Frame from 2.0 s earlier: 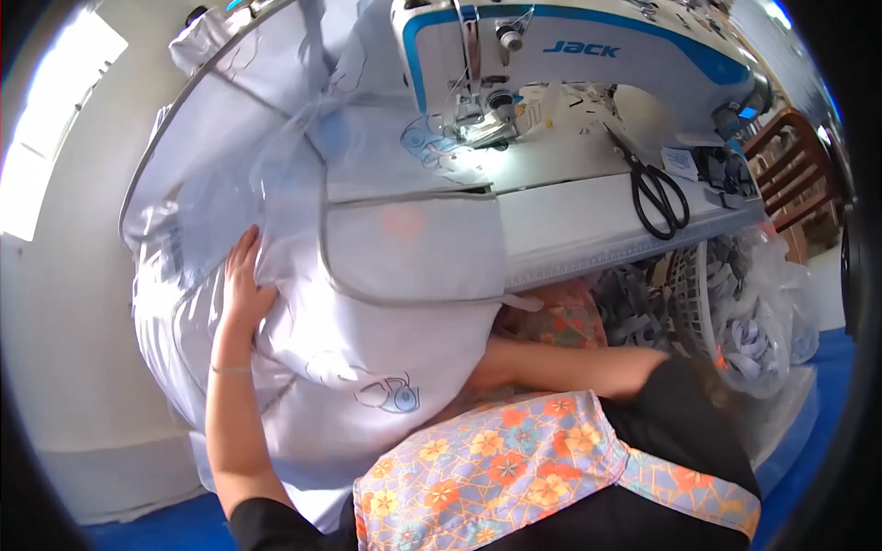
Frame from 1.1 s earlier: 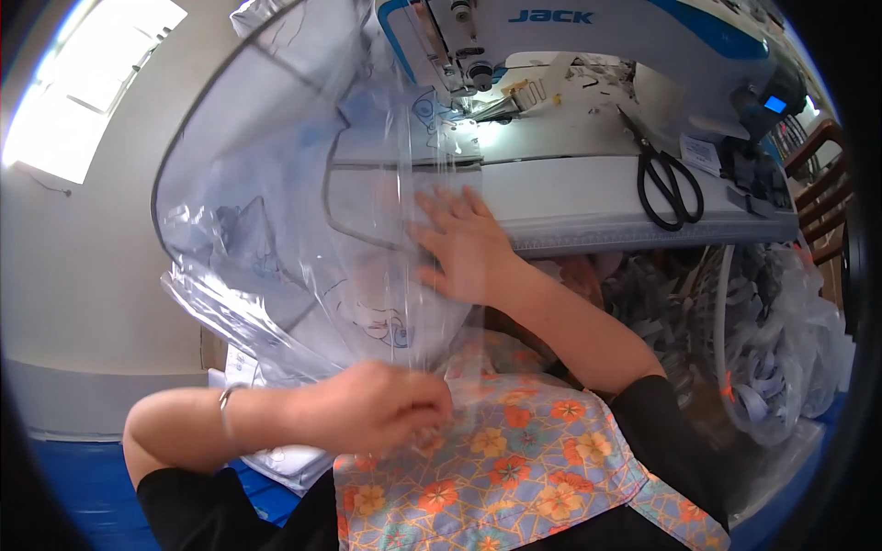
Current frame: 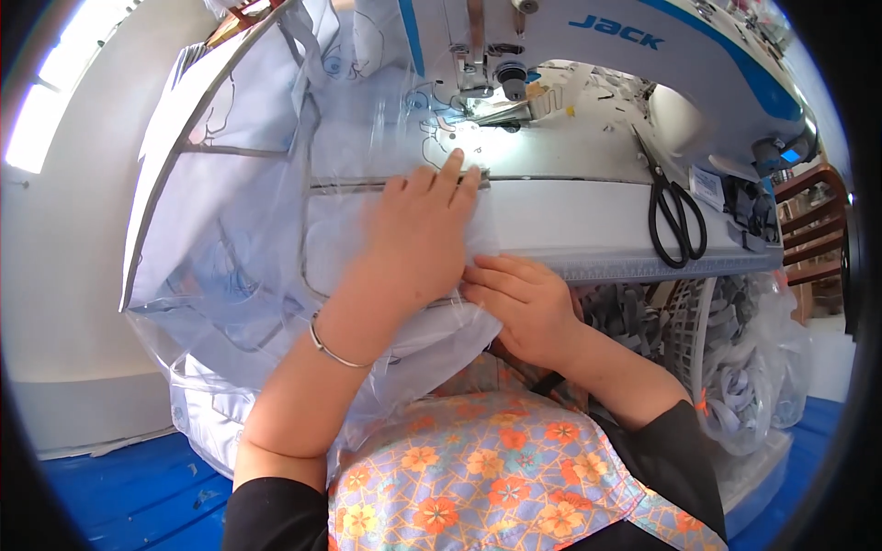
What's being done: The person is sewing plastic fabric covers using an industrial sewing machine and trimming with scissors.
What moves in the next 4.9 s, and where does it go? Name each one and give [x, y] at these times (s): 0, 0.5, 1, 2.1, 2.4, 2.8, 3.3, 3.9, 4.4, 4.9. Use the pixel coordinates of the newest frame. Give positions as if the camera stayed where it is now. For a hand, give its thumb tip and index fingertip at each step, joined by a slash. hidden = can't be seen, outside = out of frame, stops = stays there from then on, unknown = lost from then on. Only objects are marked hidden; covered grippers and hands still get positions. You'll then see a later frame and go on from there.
pale lavender fabric cover with clear plastic layer: [303, 227] [305, 194] [317, 202] [317, 220] [331, 213] [318, 195] [397, 210] [382, 220] stops
black-handled scissors: [670, 205] [670, 205] [663, 198] [520, 330] [615, 241] [633, 190] stops
pale lavender ribbon: hidden hidden hidden hidden hidden hidden [735, 378] [808, 351] [740, 299] [639, 307]
left hand: [449, 228]/[468, 171] [458, 193]/[471, 155] [486, 239]/[476, 182] [465, 196]/[458, 195] [457, 197]/[452, 196] [436, 201]/[436, 198] [500, 261]/[515, 245] [569, 300]/[588, 284] [715, 277]/[692, 279] [669, 277]/[653, 280]
right hand: [484, 310]/[468, 287] [477, 278]/[464, 259] [655, 222]/[663, 195] [502, 334]/[505, 307] [599, 262]/[610, 224] [710, 253]/[720, 243] [740, 375]/[740, 379] [822, 360]/[815, 354] [773, 342]/[770, 348] [667, 284]/[651, 270]

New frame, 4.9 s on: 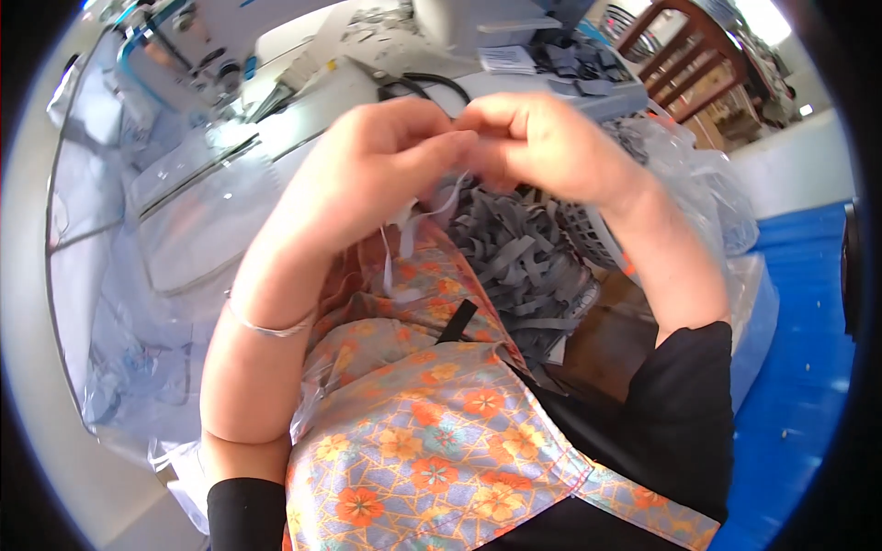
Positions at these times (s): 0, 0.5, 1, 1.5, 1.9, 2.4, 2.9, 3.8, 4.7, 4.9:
pale lavender fabric cover with clear plastic layer: [158, 248] [158, 248] [158, 248] [158, 248] [158, 248] [131, 284] [145, 256] [142, 267] [151, 273] [151, 272]
pale lavender ribbon: [444, 197] [324, 189] [355, 193] [328, 386] [379, 393] [364, 288] [316, 228] [259, 148] [203, 178] [203, 178]
left hand: [453, 150]/[444, 163] [295, 169]/[331, 182] [341, 192]/[355, 194] [314, 417]/[316, 418] [365, 394]/[376, 396] [342, 309]/[345, 295] [175, 216]/[177, 209] [243, 149]/[239, 150] [198, 213]/[178, 178] [243, 334]/[216, 291]
right hand: [463, 159]/[444, 156] [314, 153]/[327, 164] [366, 167]/[352, 165] [393, 299]/[368, 286] [281, 295]/[241, 306] [213, 252]/[191, 253] [253, 287]/[242, 279] [268, 193]/[249, 172] [275, 179]/[259, 168] [277, 180]/[263, 170]

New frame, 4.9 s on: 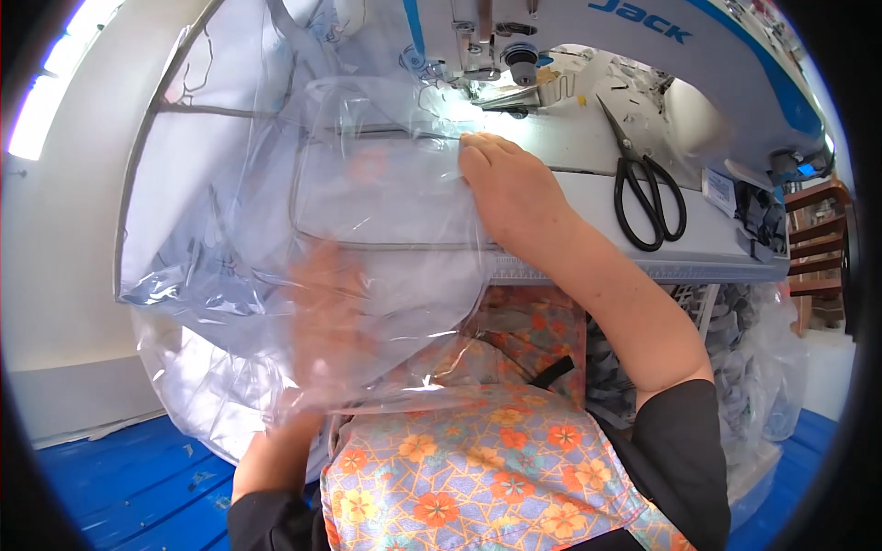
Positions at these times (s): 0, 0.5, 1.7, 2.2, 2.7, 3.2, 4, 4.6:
pale lavender fabric cover with clear plastic layer: [296, 207] [301, 199] [305, 180] [301, 177] [300, 178] [317, 164] [320, 167] [301, 159]
left hand: [371, 315]/[366, 263] [449, 166]/[470, 140] [457, 161]/[466, 114] [461, 163]/[470, 119] [463, 159]/[469, 121] [461, 156]/[466, 122] [459, 199]/[465, 183] [462, 175]/[466, 162]
right hand: [479, 181]/[470, 163] [480, 193]/[459, 161] [507, 135]/[497, 113] [503, 131]/[495, 107] [512, 147]/[503, 122] [535, 77]/[536, 66] [504, 280]/[484, 242] [488, 224]/[474, 204]

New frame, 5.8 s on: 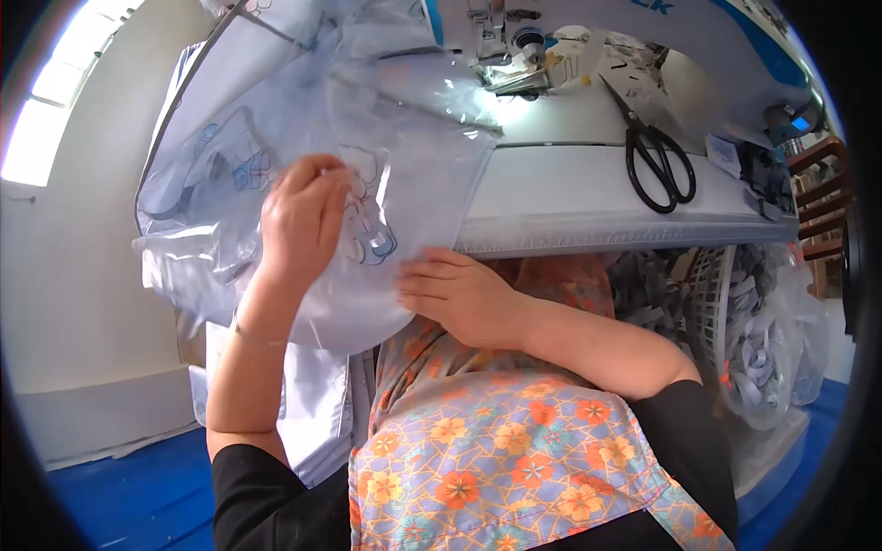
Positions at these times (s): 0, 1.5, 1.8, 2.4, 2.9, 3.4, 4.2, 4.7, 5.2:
pale lavender fabric cover with clear plastic layer: [317, 165] [329, 148] [334, 135] [331, 139] [335, 162] [335, 164] [336, 152] stops
left hand: [348, 185]/[350, 173] [468, 139]/[488, 109] [483, 156]/[478, 122] [471, 145]/[480, 120] [483, 204]/[490, 157] [483, 172]/[483, 141] [479, 168]/[488, 133] [478, 164]/[488, 128] [477, 147]/[483, 111]
right hand: [422, 313]/[401, 298] [483, 254]/[464, 238] [494, 226]/[473, 203] [475, 249]/[452, 205] [463, 318]/[436, 309] [485, 283]/[463, 275] [495, 274]/[474, 257] [514, 256]/[496, 237] [515, 244]/[496, 225]

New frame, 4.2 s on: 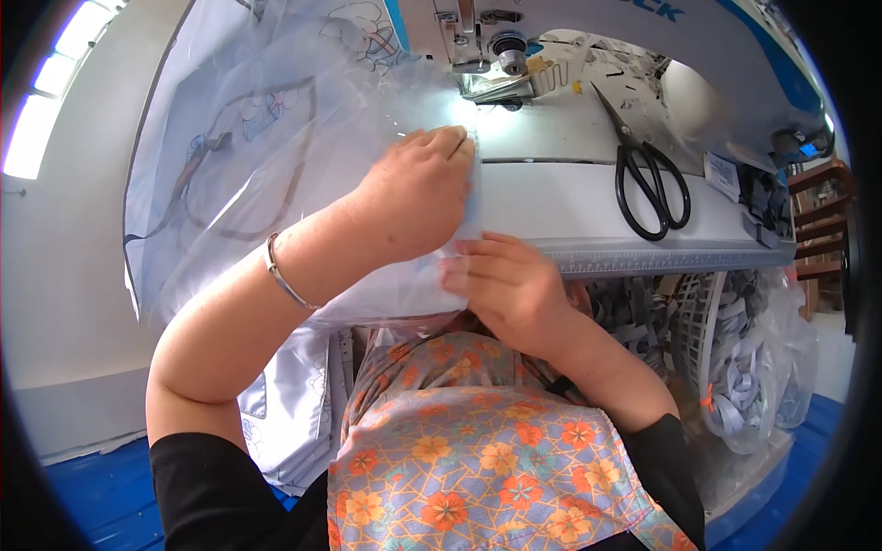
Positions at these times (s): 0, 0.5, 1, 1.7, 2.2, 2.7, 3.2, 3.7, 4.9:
pale lavender fabric cover with clear plastic layer: [303, 165] [304, 160] [304, 162] [343, 176] [324, 185] [274, 196] [282, 166] [295, 158] [299, 167]
short gray strap: hidden hidden hidden [750, 312] [733, 259] [688, 173] hidden hidden hidden
left hand: [455, 184]/[468, 146] [455, 180]/[468, 141] [455, 160]/[464, 121] [383, 294]/[372, 232] [316, 349]/[285, 276] [445, 216]/[444, 193] [411, 175]/[406, 172] [423, 184]/[434, 170] [453, 149]/[464, 110]
right hand: [467, 298]/[443, 281] [488, 280]/[469, 261] [490, 268]/[470, 248] [752, 309]/[752, 308] [750, 281]/[751, 280] [590, 133]/[590, 124] [458, 219]/[456, 172] [384, 214]/[378, 177] [499, 288]/[466, 242]

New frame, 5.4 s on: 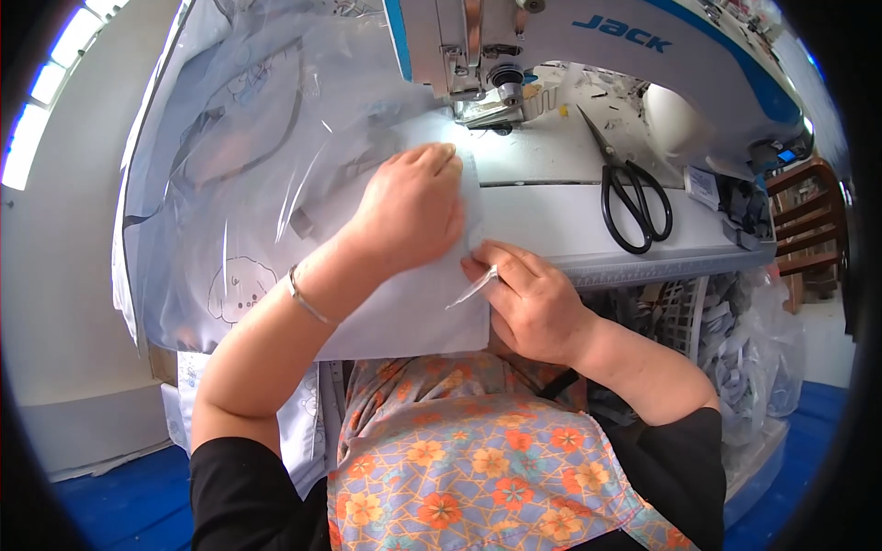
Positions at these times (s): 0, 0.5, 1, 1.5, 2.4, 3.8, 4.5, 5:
pale lavender fabric cover with clear plastic layer: [296, 179] [295, 164] [292, 152] [297, 150] [277, 164] [287, 223] [293, 234] [288, 220]
left hand: [445, 195]/[456, 161] [456, 219]/[466, 181] [446, 222]/[466, 191] [408, 218]/[438, 189] [241, 301]/[252, 287] [419, 168]/[431, 150] [447, 208]/[453, 186] [444, 201]/[461, 167]
right hand: [498, 299]/[474, 266] [502, 296]/[475, 262] [493, 263]/[471, 224] [497, 214]/[475, 187] [483, 219]/[462, 182] [477, 277]/[454, 272] [457, 337]/[436, 327] [444, 346]/[425, 331]

